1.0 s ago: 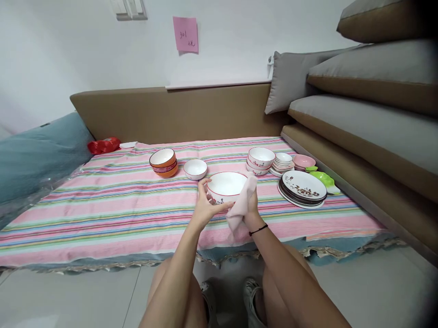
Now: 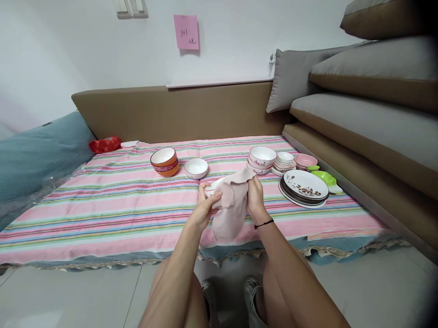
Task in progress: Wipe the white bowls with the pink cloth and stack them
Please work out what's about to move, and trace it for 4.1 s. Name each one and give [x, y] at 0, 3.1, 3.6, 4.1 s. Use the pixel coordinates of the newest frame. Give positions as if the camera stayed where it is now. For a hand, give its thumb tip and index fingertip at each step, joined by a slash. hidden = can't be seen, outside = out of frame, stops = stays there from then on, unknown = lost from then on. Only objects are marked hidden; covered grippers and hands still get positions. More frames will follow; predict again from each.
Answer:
white bowl with red rim and flowers: [220, 189] [217, 196] [216, 195] [212, 194]
left hand: [221, 191]/[210, 187] [200, 194]/[204, 181] [199, 193]/[205, 180] [195, 192]/[200, 179]

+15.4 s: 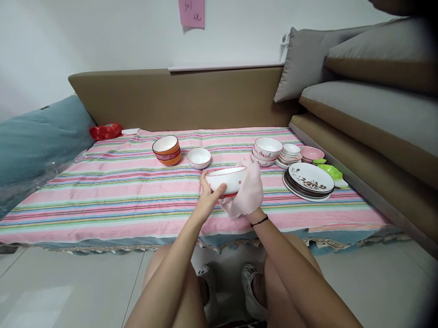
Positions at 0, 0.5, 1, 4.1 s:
white bowl with red rim and flowers: [227, 181] [231, 176] [224, 176] [221, 174]
left hand: [225, 182]/[209, 170] [224, 180]/[219, 172] [226, 184]/[207, 164] [207, 174]/[220, 170]

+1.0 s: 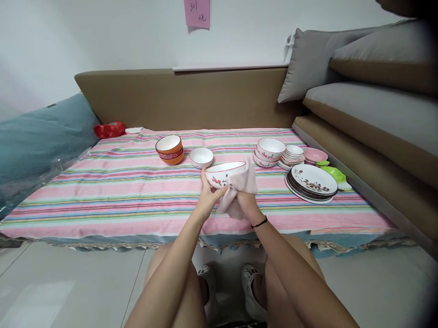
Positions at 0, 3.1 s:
left hand: [228, 184]/[209, 164] [210, 173]/[222, 170]
right hand: [231, 179]/[236, 175] [242, 170]/[235, 164]

